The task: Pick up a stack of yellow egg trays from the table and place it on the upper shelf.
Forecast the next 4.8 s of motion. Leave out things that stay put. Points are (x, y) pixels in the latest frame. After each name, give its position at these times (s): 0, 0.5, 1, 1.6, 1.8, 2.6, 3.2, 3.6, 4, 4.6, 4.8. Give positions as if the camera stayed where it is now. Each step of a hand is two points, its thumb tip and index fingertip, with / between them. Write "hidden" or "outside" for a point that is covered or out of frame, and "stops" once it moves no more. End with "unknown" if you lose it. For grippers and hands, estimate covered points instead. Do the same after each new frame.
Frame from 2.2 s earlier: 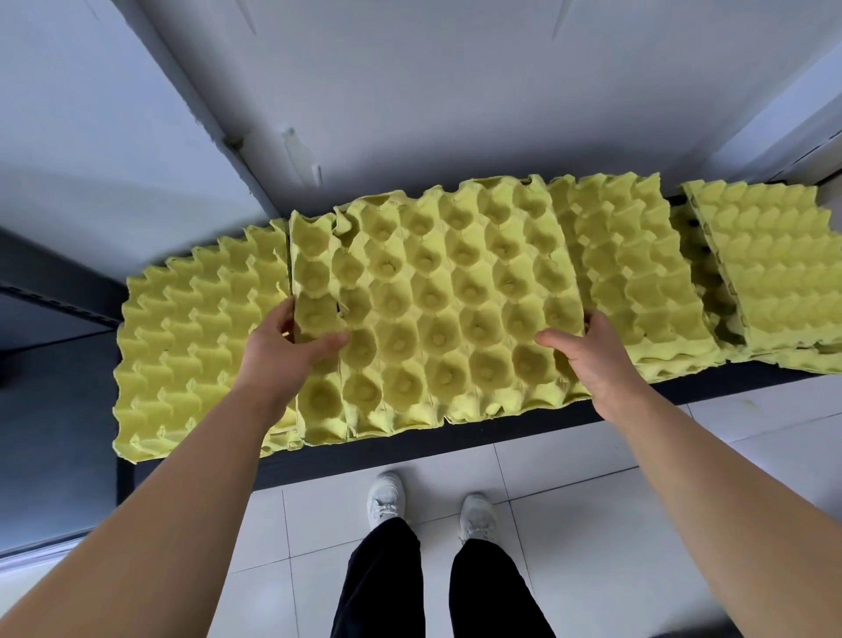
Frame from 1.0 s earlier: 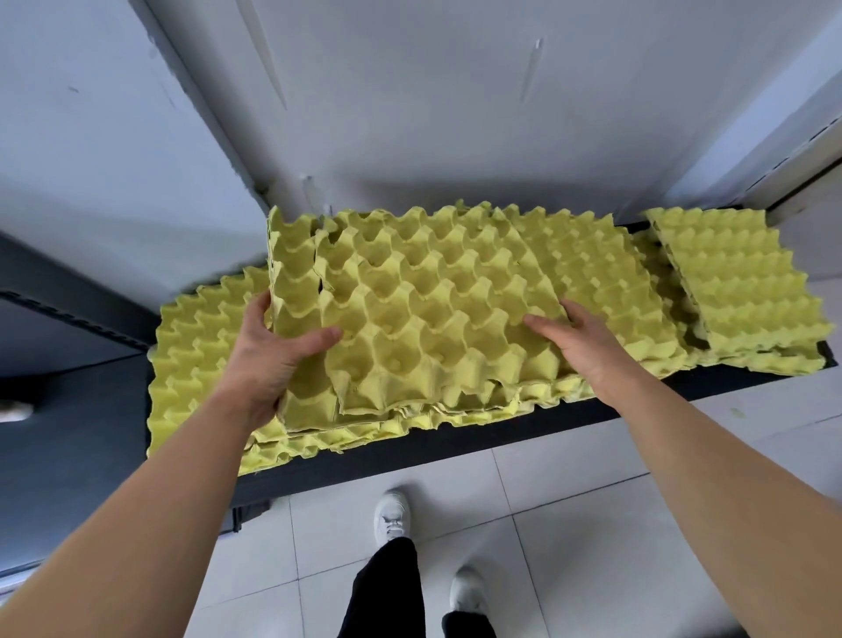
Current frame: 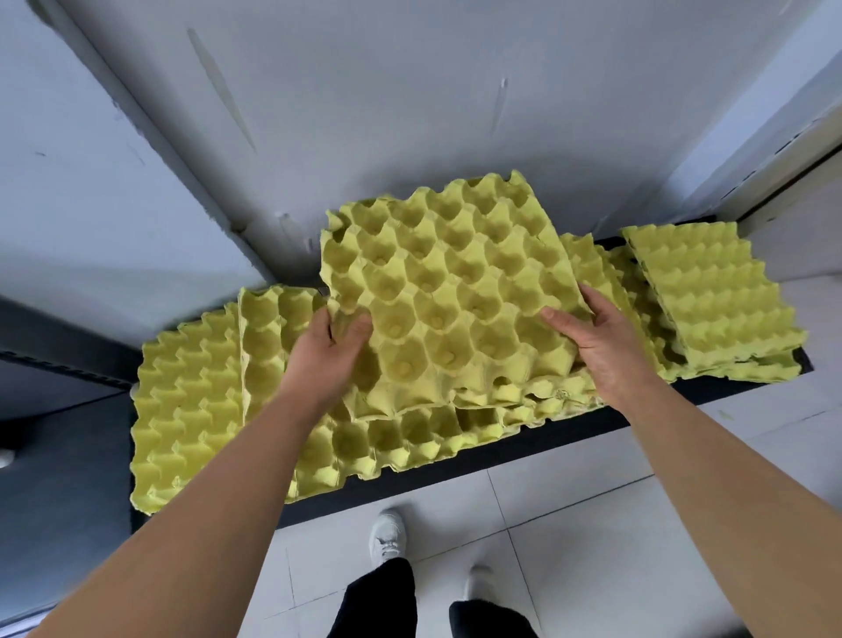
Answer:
stack of yellow egg trays: (445, 289) (524, 297) (543, 288) (575, 128) hidden hidden hidden hidden hidden hidden hidden
left hand: (368, 311)/(357, 322) (492, 330)/(437, 299) (522, 313)/(443, 284) (460, 252)/(169, 174) unknown
right hand: (541, 315)/(560, 279) (595, 313)/(616, 288) (619, 299)/(633, 275) (818, 88)/(762, 30) unknown

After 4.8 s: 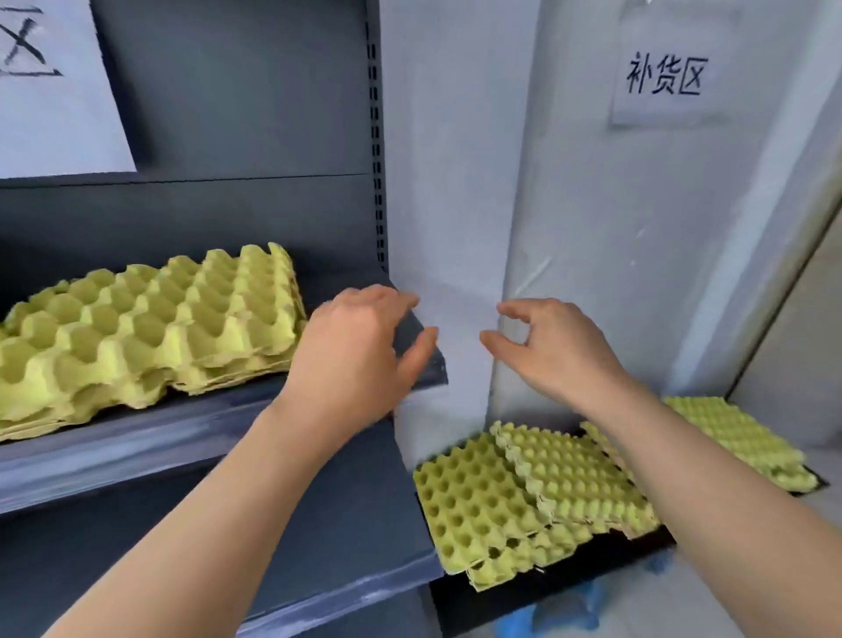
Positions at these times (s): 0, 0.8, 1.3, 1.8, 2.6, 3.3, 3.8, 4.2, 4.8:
stack of yellow egg trays: (572, 474) (572, 474) (572, 474) (561, 461) (621, 345) (533, 240) (222, 229) (116, 244) (69, 292)
left hand: (433, 329)/(412, 306) (575, 453)/(557, 442) (563, 477)/(523, 453) (558, 481)/(515, 459) (604, 370)/(567, 352) (458, 271)/(405, 246) (59, 240)/outside outside outside
right hand: (483, 328)/(496, 300) (648, 445)/(647, 438) (610, 471)/(615, 468) (600, 475)/(603, 474) (655, 342)/(651, 341) (573, 223)/(573, 239) (330, 182)/(351, 200) (237, 192)/(262, 179) (211, 243)/(252, 231)

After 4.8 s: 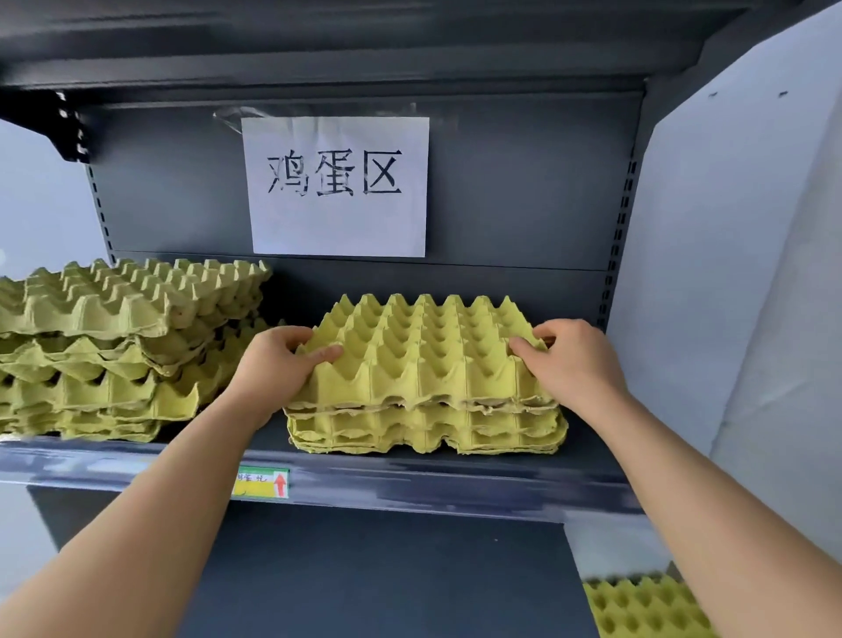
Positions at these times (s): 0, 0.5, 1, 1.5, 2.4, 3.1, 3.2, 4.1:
stack of yellow egg trays: (421, 355) (426, 358) (435, 381) stops
left hand: (341, 344)/(324, 332) (348, 325)/(332, 311) (714, 440)/(679, 402) outside outside outside outside outside
right hand: (511, 331)/(532, 322) (530, 346)/(543, 342) (781, 461)/(783, 430) outside outside outside outside outside

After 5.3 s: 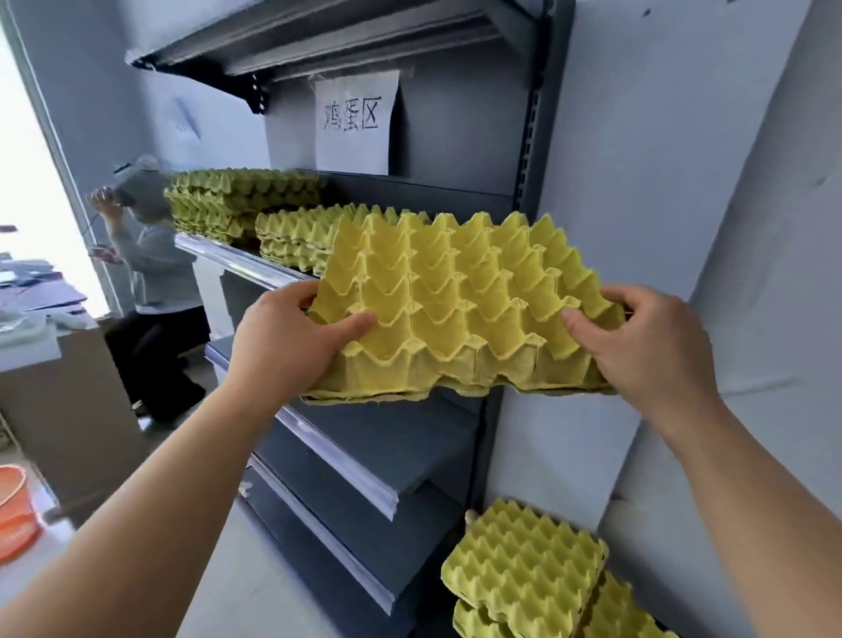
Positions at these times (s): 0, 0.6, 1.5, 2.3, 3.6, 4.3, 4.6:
stack of yellow egg trays: (463, 305) (348, 211) (352, 208) (356, 222) hidden hidden hidden
left hand: (377, 313)/(348, 294) (277, 198)/(251, 190) (299, 192)/(297, 190) (304, 187)/(310, 180) outside outside outside
right hand: (559, 309)/(586, 296) (390, 186)/(422, 199) (352, 183)/(392, 194) (365, 198)/(397, 193) outside outside outside

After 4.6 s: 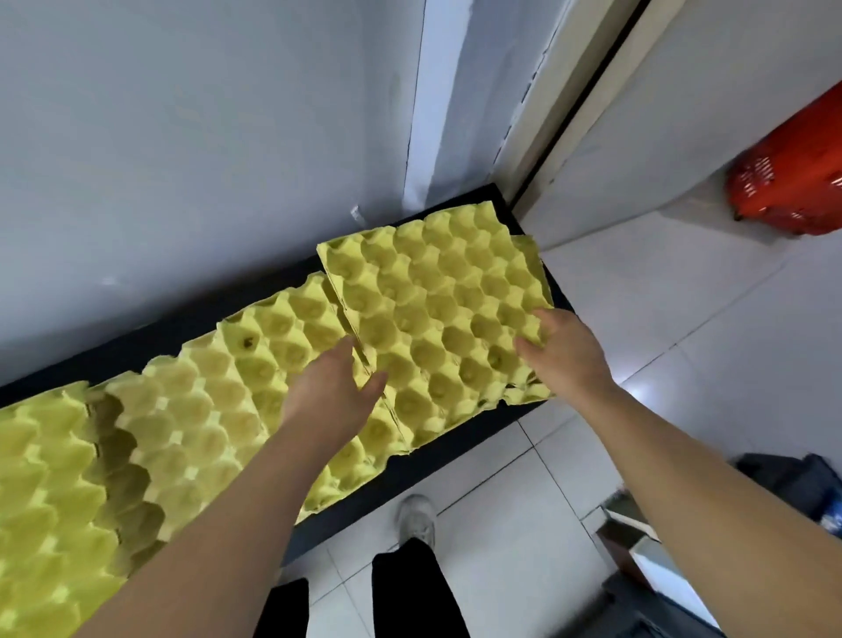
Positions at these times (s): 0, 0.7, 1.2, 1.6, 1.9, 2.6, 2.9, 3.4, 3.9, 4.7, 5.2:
stack of yellow egg trays: (434, 316) (444, 306) (407, 320) (309, 296) outside hidden hidden hidden hidden hidden hidden
left hand: (384, 366)/(351, 332) (363, 353)/(349, 314) (371, 381)/(297, 346) (230, 406)/(100, 348) unknown
right hand: (515, 336)/(530, 309) (528, 332)/(545, 303) (499, 332)/(523, 294) (458, 305)/(494, 247) (78, 314)/(198, 175) unknown

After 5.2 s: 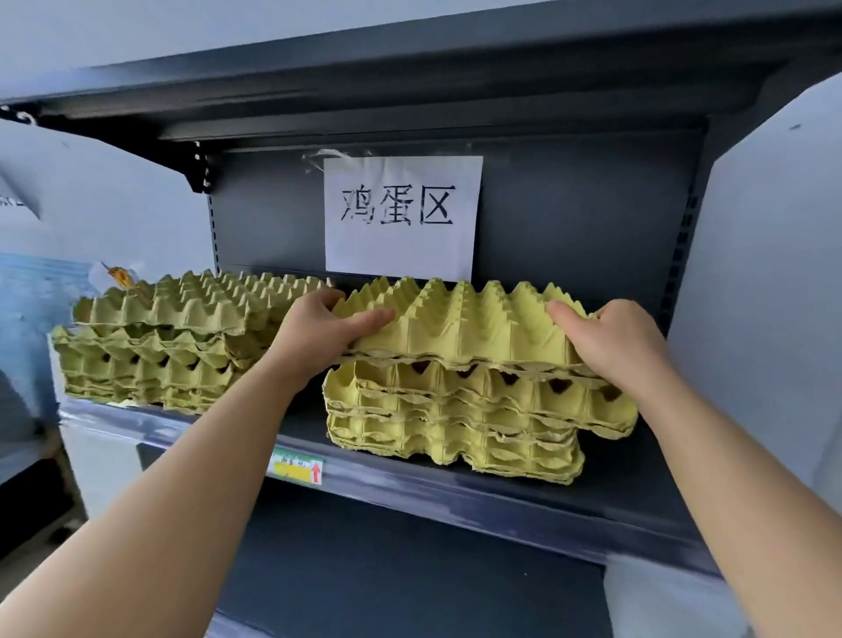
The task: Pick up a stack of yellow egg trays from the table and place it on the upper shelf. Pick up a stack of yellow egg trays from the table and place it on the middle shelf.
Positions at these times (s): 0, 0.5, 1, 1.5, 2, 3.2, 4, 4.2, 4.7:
stack of yellow egg trays: (460, 326) (451, 339) (475, 346) (553, 384) hidden hidden hidden hidden hidden
left hand: (399, 310)/(351, 293) (387, 331)/(348, 309) (445, 323)/(425, 287) outside/(836, 609) outside outside outside outside outside
right hand: (548, 302)/(602, 343) (537, 320)/(575, 355) (582, 349)/(601, 377) outside outside outside outside outside outside

